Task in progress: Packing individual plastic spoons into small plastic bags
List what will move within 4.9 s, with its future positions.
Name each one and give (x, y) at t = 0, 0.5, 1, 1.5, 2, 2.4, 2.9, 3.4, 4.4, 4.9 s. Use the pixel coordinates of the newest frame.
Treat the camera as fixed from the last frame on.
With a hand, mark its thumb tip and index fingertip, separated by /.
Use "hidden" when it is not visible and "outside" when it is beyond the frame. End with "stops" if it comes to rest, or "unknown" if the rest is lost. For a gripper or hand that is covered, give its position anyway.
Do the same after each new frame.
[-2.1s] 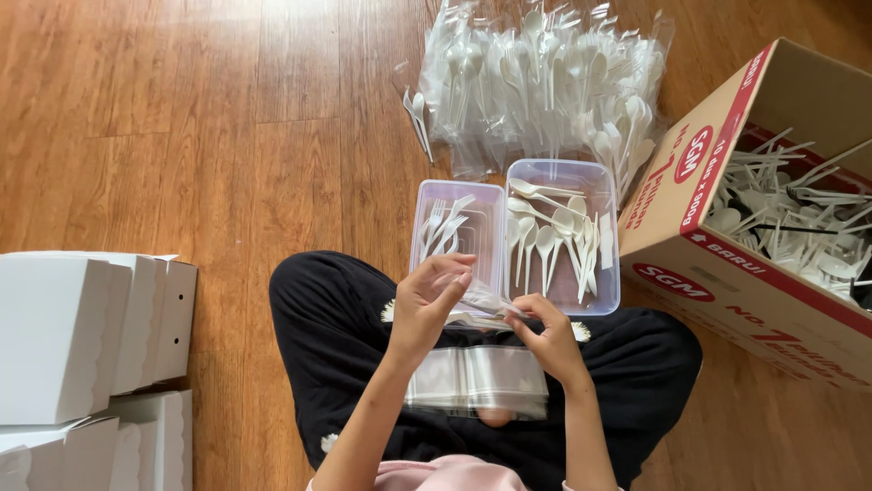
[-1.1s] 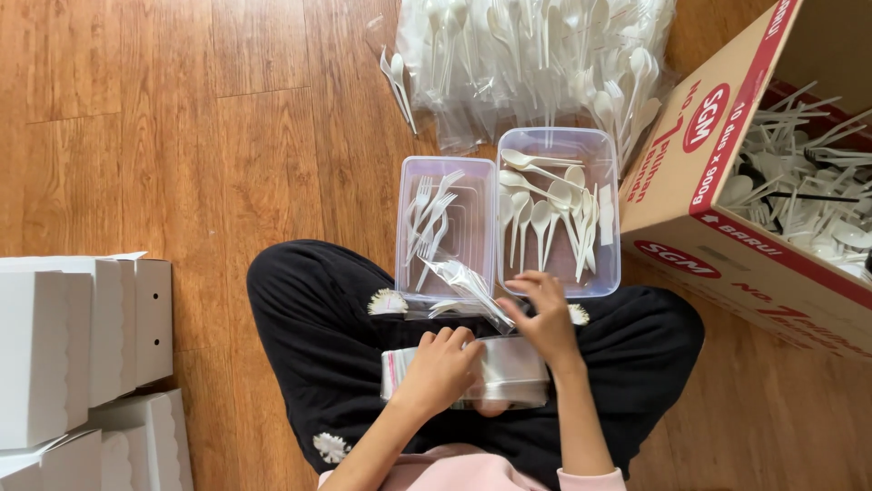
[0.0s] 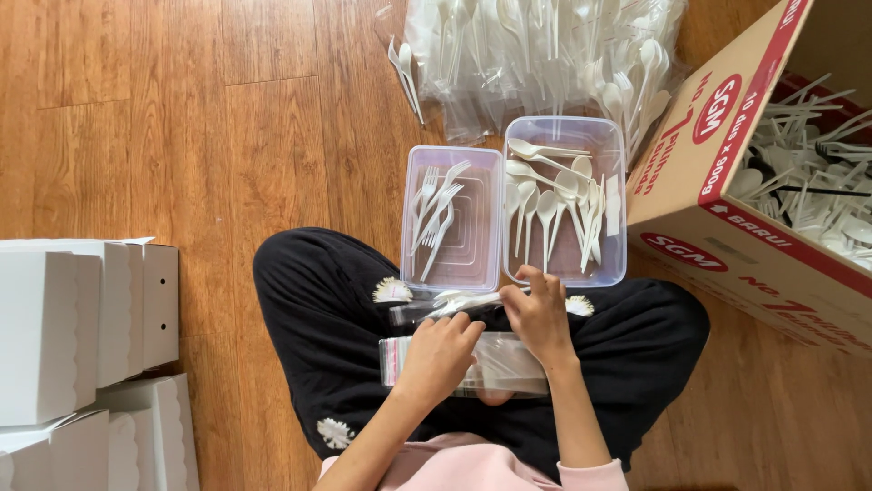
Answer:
small clear plastic bag: hidden hidden (462, 310) (456, 347) (443, 341) (422, 325) (308, 292) (311, 291) (326, 289) (337, 292)
left hand: (471, 361)/(475, 332) (470, 359)/(468, 337) (467, 317)/(453, 303) (465, 346)/(458, 320) (440, 326)/(433, 300) (427, 316)/(423, 289) (297, 284)/(287, 260) (289, 287)/(277, 266) (306, 284)/(299, 265) (317, 283)/(310, 261)
right hand: (505, 297)/(505, 300) (520, 285)/(519, 278) (540, 349)/(490, 278) (499, 347)/(513, 347) (540, 372)/(535, 378) (488, 395)/(491, 349) (459, 398)/(468, 333) (439, 379)/(468, 337) (475, 357)/(475, 321) (475, 380)/(474, 349)

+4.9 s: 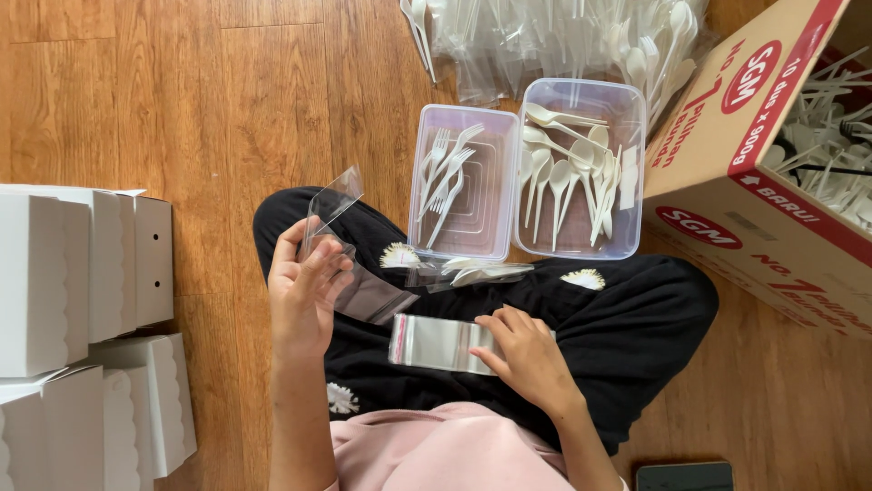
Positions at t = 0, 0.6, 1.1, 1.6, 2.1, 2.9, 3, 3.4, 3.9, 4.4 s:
small clear plastic bag: (343, 255) (394, 268) (435, 268) (522, 306) (512, 310) (516, 311) (517, 311) (525, 307) (525, 313) (514, 296)
left hand: (323, 244)/(315, 222) (379, 267)/(362, 216) (439, 295)/(390, 211) (494, 351)/(484, 293) (505, 326)/(495, 309) (507, 330)/(511, 311) (505, 330)/(510, 309) (504, 313)/(508, 291) (514, 322)/(524, 293) (509, 309)/(492, 273)
right hand: (478, 351)/(478, 321) (480, 316)/(484, 279) (483, 329)/(472, 293) (525, 343)/(524, 340) (515, 334)/(523, 325) (526, 339)/(533, 336) (527, 338)/(534, 336) (524, 324)/(524, 328) (568, 296)/(539, 290) (560, 218)/(585, 189)

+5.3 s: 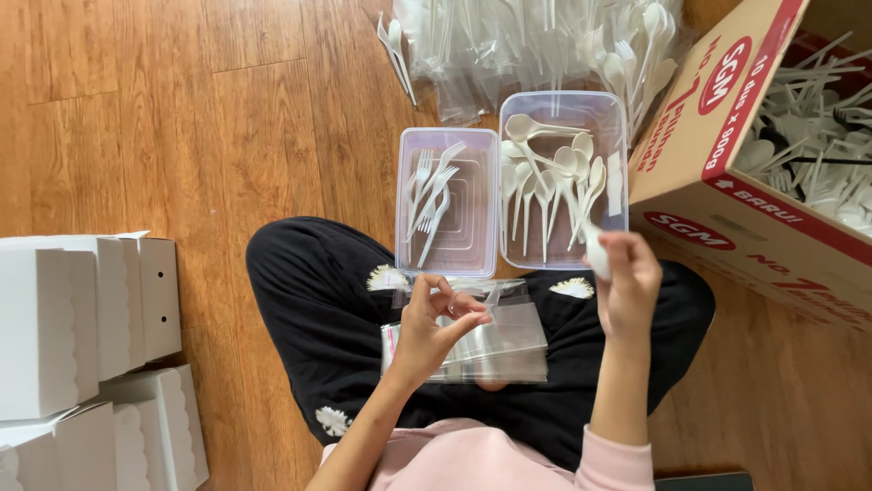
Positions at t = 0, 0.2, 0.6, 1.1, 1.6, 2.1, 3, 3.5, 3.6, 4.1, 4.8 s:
small clear plastic bag: (471, 303) (465, 301) (456, 304) (454, 312) (448, 309) (426, 290) (349, 298) (374, 300) (378, 301) (413, 298) (454, 303)
white plastic spoon: (590, 239) (577, 272) (545, 358) (496, 329) (462, 306) (426, 287) (346, 298) (373, 307) (376, 308) (407, 304) (451, 309)
white plastic fork: (433, 194) (433, 194) (433, 194) (433, 194) (433, 194) (433, 194) (442, 214) (494, 241) (471, 246) (448, 269) (466, 290)
left hand: (489, 316)/(450, 298) (486, 317)/(445, 303) (480, 322)/(447, 300) (487, 328)/(467, 310) (474, 312)/(472, 303) (427, 283)/(437, 289) (326, 274)/(339, 263) (358, 276)/(375, 251) (371, 281)/(389, 258) (414, 274)/(429, 247) (452, 272)/(472, 249)
right hand: (606, 244)/(606, 235) (589, 355)/(605, 300) (613, 418)/(579, 361) (542, 355)/(523, 315) (477, 322)/(487, 298) (438, 325)/(447, 289) (451, 203)/(456, 198) (519, 231)/(538, 218) (487, 246)/(512, 229) (451, 293)/(479, 253) (457, 309)/(489, 280)

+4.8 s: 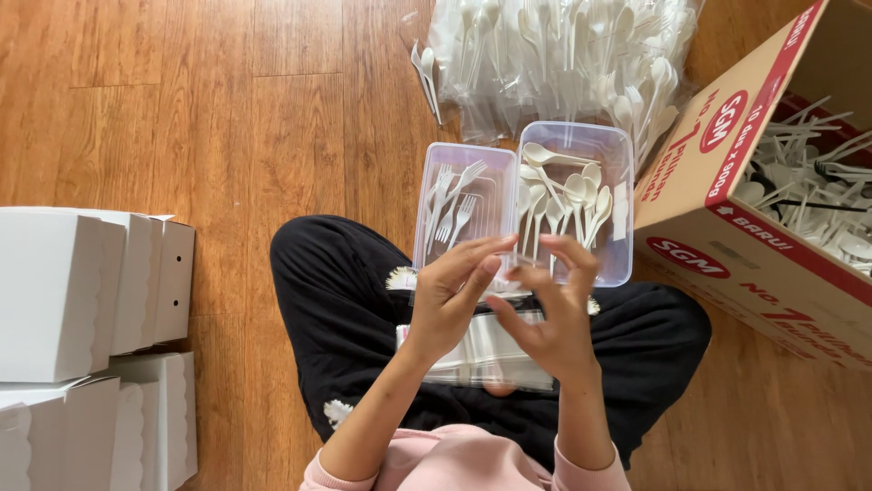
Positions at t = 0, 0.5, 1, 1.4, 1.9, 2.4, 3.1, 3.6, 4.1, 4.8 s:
small clear plastic bag: (501, 280) (493, 288) (487, 296) (500, 295) (500, 295) (500, 295) (500, 295) hidden hidden hidden
white plastic spoon: (500, 284) (490, 291) (487, 297) (501, 296) (501, 296) (501, 296) hidden hidden hidden hidden
white plastic fork: (503, 277) (495, 287) (489, 296) (507, 295) (507, 295) hidden hidden hidden hidden hidden
small clear plastic bag: hidden hidden hidden (478, 347) (489, 345) (496, 319) (463, 300) (463, 297) (495, 299) (470, 307)
white plastic spoon: (598, 218) (598, 218) (598, 218) (598, 218) (597, 218) (620, 216) (615, 240) (540, 297) (612, 292) (579, 278)
left hand: (492, 259)/(512, 240) (470, 272)/(482, 265) (467, 332)/(475, 316) (468, 370)/(474, 352) (464, 357)/(483, 348) (472, 342)/(483, 349) (447, 305)/(455, 296) (445, 296)/(404, 250) (485, 314)/(493, 306) (492, 330)/(482, 301)
right hand: (488, 298)/(521, 273) (539, 292)/(538, 287) (522, 297)/(525, 290) (569, 246)/(571, 237) (593, 252)/(603, 239) (614, 254)/(619, 236) (571, 258)/(576, 253) (487, 334)/(489, 342) (580, 324)/(537, 298) (530, 295)/(604, 247)

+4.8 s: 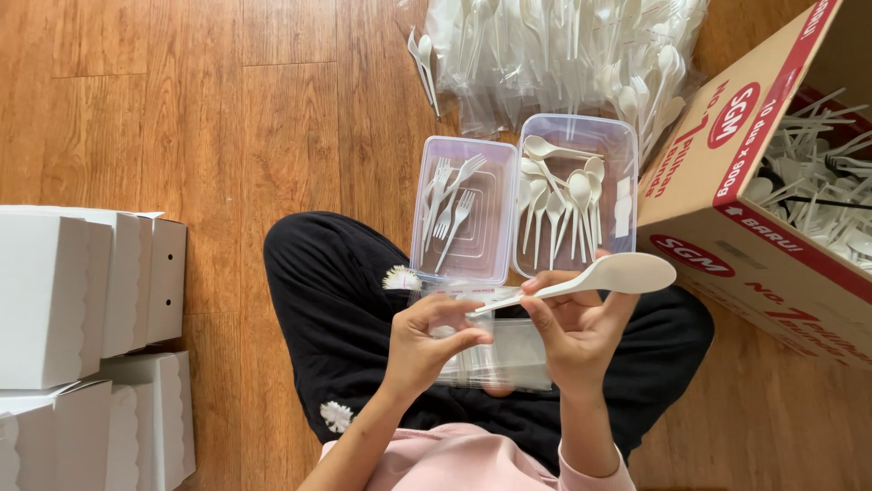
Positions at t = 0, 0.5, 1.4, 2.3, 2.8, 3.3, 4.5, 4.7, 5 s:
small clear plastic bag: (466, 311) (464, 310) (435, 276) (444, 299) (467, 317) (446, 335) (439, 334) (453, 342) (459, 350)
white plastic spoon: (579, 284) (580, 276) (562, 317) (522, 325) (490, 316) (444, 334) (430, 336) hidden hidden
white plastic fork: (456, 228) (456, 228) (456, 228) (456, 228) (456, 228) (456, 228) (518, 188) (524, 243) (534, 270)
left hand: (489, 334)/(478, 304) (491, 331)/(489, 320) (498, 331)/(491, 327) (481, 320)/(484, 307) (496, 329)/(487, 298) (471, 333)/(467, 328) (455, 342)/(452, 308) (471, 354)/(465, 303) (482, 363)/(475, 311)
right hand: (527, 300)/(605, 251) (535, 295)/(671, 255) (538, 323)/(634, 289) (512, 344)/(543, 319) (501, 316)/(510, 302) (494, 273)/(483, 256) (523, 183)/(542, 158) (554, 211)/(567, 190) (586, 211)/(597, 186)

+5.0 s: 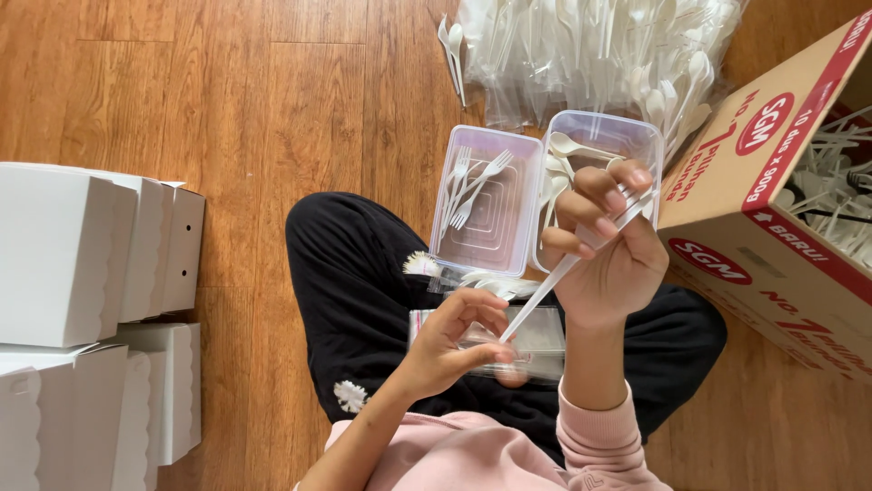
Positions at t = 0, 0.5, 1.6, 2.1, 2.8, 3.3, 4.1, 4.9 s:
small clear plastic bag: (484, 338) (480, 319) (495, 300) (501, 280) (526, 262) (523, 277) (522, 300) (530, 296)
white plastic fork: (572, 262) (510, 279) (509, 287) (503, 280) (517, 277) (525, 275) (527, 299) (536, 295)
left hand: (507, 352)/(502, 301) (505, 332)/(500, 301) (506, 312)/(502, 279) (521, 267)/(528, 253) (530, 245)/(550, 227) (534, 271)/(546, 264) (511, 325)/(523, 299) (518, 368)/(519, 366)
right hand: (630, 206)/(645, 182) (549, 272)/(516, 257) (506, 294)/(506, 268) (542, 305)/(558, 248) (505, 299)/(523, 243) (502, 294)/(505, 272) (546, 310)/(542, 292) (574, 236)/(583, 214)

